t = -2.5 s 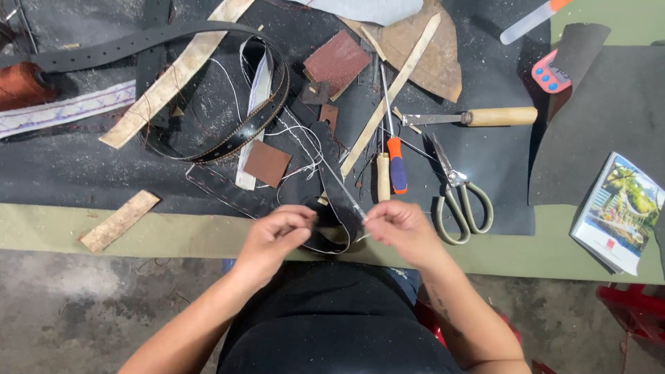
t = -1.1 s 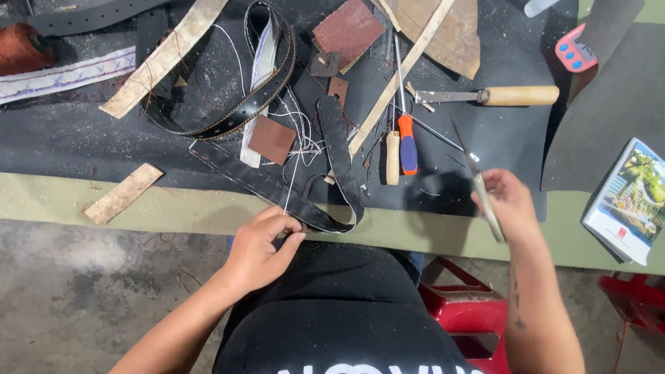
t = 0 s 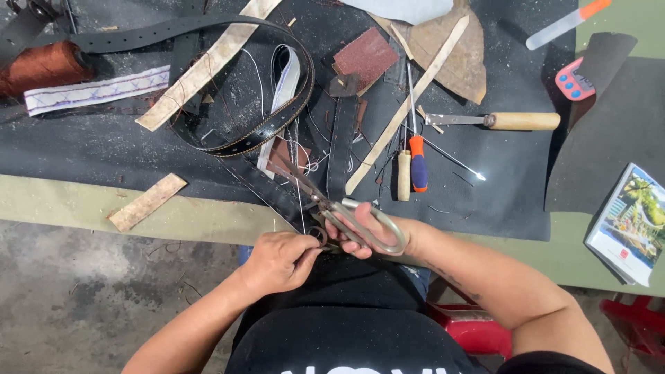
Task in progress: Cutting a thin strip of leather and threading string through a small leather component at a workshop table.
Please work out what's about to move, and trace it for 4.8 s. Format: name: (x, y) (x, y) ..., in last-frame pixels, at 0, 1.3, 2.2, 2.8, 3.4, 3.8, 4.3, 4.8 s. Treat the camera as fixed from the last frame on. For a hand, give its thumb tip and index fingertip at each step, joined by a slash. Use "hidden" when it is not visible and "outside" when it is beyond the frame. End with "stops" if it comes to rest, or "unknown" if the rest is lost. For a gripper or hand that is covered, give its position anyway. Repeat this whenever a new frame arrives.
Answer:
metal scissors with gray-green handles: (332, 210) (346, 201) (497, 192) (519, 201) stops
small brown leather loop: (318, 237) (326, 243) (365, 173) (370, 176) (352, 167) (352, 170) (356, 169) (350, 164)
piece of white string: (302, 213) (311, 213) (371, 176) (403, 173) (392, 160) (379, 153) (385, 154) (375, 161)
left hand: (315, 248)/(317, 245) (324, 253)/(324, 252) (358, 183)/(357, 185) (372, 184)/(365, 186) (345, 168)/(344, 173) (345, 173)/(344, 176) (349, 172)/(349, 175) (344, 170)/(345, 170)
right hand: (369, 196)/(331, 235) (379, 203)/(330, 220) (485, 204)/(493, 196) (422, 184)/(418, 183) (425, 160)/(423, 150) (395, 165)/(393, 160) (402, 154)/(399, 145) (400, 172)/(395, 166)

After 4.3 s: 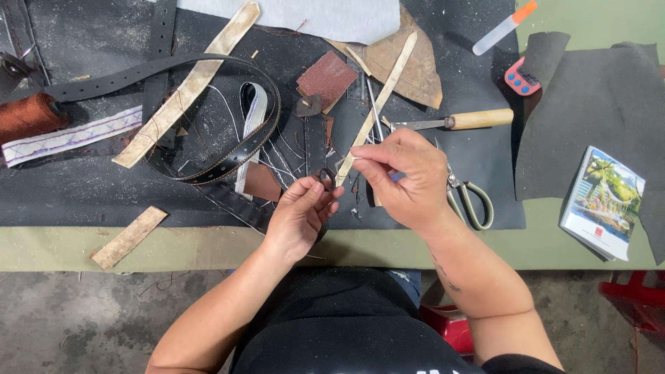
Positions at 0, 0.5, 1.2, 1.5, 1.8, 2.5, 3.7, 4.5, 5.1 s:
small brown leather loop: (326, 179) (321, 176) (318, 176) (335, 184) (337, 186) (331, 185) (342, 190) (358, 199) (336, 181)
piece of white string: (341, 159) (335, 167) (355, 188) (364, 186) (352, 166) (359, 176) (355, 192) (361, 199) (359, 192)
left hand: (319, 183)/(320, 185) (316, 181)/(317, 181) (310, 178)/(312, 180) (329, 187)/(329, 189) (330, 188)/(332, 190) (323, 188)/(324, 189) (337, 195)/(337, 196) (361, 207)/(355, 205) (332, 187)/(329, 186)
right hand: (356, 157)/(352, 150) (359, 174)/(354, 169) (395, 176)/(391, 175) (387, 164)/(383, 164) (367, 165)/(363, 163) (386, 184)/(381, 185) (358, 190)/(354, 189) (364, 202)/(360, 160) (382, 197)/(378, 193)

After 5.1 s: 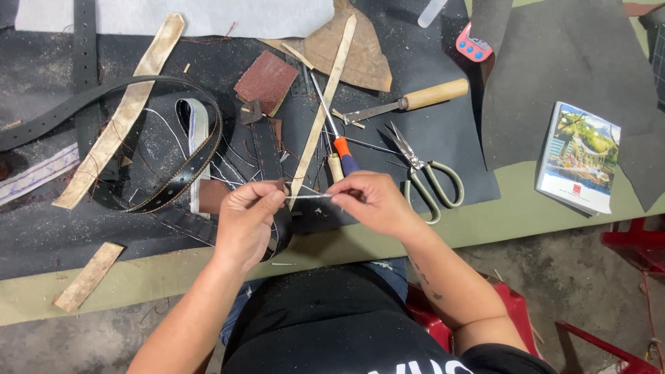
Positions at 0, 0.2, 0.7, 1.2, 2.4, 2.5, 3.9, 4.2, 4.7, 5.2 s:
small brown leather loop: (284, 188) (276, 185) (296, 201) (287, 196) (272, 176) (280, 183) (279, 184) (288, 187) (291, 186) (300, 187)
piece of white string: (309, 196) (306, 189) (316, 193) hidden (262, 204) (270, 208) (296, 210) (300, 219) (302, 198) (306, 194)
left hand: (281, 195)/(277, 195) (276, 192)/(274, 192) (297, 213)/(299, 215) (292, 214)/(292, 211) (267, 193)/(261, 188) (276, 198)/(268, 193) (280, 199)/(284, 201) (281, 203)/(289, 207) (287, 200)/(291, 203) (294, 195)/(294, 195)
right hand: (332, 198)/(327, 194) (334, 190)/(332, 188) (333, 189)/(331, 178) (302, 202)/(296, 203) (312, 247)/(301, 244) (312, 214)/(300, 205) (305, 219)/(298, 221) (307, 236)/(298, 237) (302, 202)/(302, 198) (305, 204)/(306, 199)

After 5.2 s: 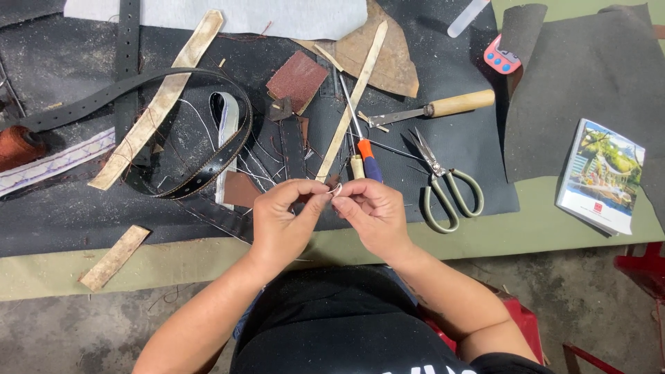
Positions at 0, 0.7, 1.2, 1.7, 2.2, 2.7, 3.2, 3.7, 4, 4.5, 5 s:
small brown leather loop: (332, 183) (332, 185) (328, 183) (326, 184) (313, 175) (330, 185) (330, 184) (332, 188) (341, 198) (342, 209) (338, 228)
piece of white string: (337, 190) (334, 199) (333, 197) (336, 197) (351, 203) (329, 195) (337, 196) (340, 203) (342, 216) (340, 229) (330, 249)
left hand: (326, 190)/(326, 190) (331, 194)/(326, 186) (331, 192)/(326, 184) (326, 192)/(323, 185) (308, 186)/(308, 184) (324, 194)/(326, 192) (324, 191)/(327, 187) (324, 193)/(325, 189) (335, 207)/(332, 200) (338, 214)/(334, 207) (336, 230)/(334, 221)
right hand: (334, 200)/(335, 196) (348, 199)/(349, 190) (336, 209)/(335, 207) (353, 204)/(346, 203) (394, 230)/(381, 214) (332, 203)/(334, 192) (346, 199)/(344, 197) (354, 200)/(350, 201) (345, 203)/(348, 203) (352, 198)/(331, 188) (346, 221)/(337, 222)

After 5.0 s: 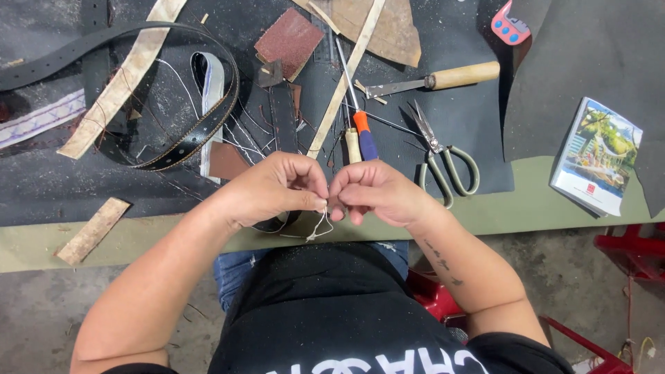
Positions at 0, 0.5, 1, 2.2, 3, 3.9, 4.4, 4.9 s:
small brown leather loop: (330, 203) (335, 211) (334, 202) (340, 201) (335, 196) (323, 172) (315, 147) (332, 160)
piece of white string: (322, 224) (324, 230) hidden (334, 222) (334, 213) (319, 200) (331, 175) (345, 186)
left hand: (328, 205)/(326, 196) (328, 205)/(332, 203) (326, 188)/(328, 202) (336, 207)/(335, 194) (334, 202)/(338, 189) (308, 183)/(307, 171) (309, 154)/(307, 142) (329, 171)/(329, 163)
right hand: (339, 195)/(329, 197) (328, 224)/(329, 215) (320, 209)/(322, 200) (342, 182)/(346, 188) (346, 183)/(345, 185) (336, 201)/(329, 201) (345, 200)/(347, 205) (367, 213)/(351, 198)

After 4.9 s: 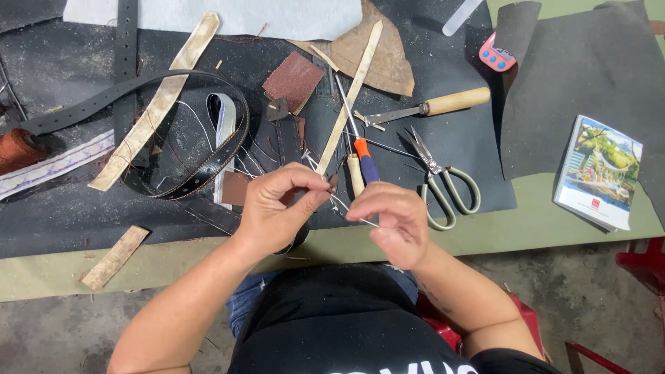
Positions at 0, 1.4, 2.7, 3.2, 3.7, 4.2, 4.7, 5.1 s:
small brown leather loop: (330, 183) (343, 200) (341, 194) (338, 194) (334, 189) (337, 185) (336, 181) (333, 177)
left hand: (328, 193)/(328, 186) (331, 204)/(338, 180) (342, 197)/(348, 189) (338, 195)/(342, 192) (332, 191)/(335, 193) (338, 188)/(341, 187) (333, 184)/(334, 182) (329, 183)/(332, 182)
right hand: (363, 230)/(348, 217) (351, 214)/(350, 214) (349, 187)/(349, 209) (339, 197)/(346, 211) (341, 193)/(348, 192) (342, 186)/(341, 192) (346, 205)/(354, 209) (361, 197)/(355, 190)

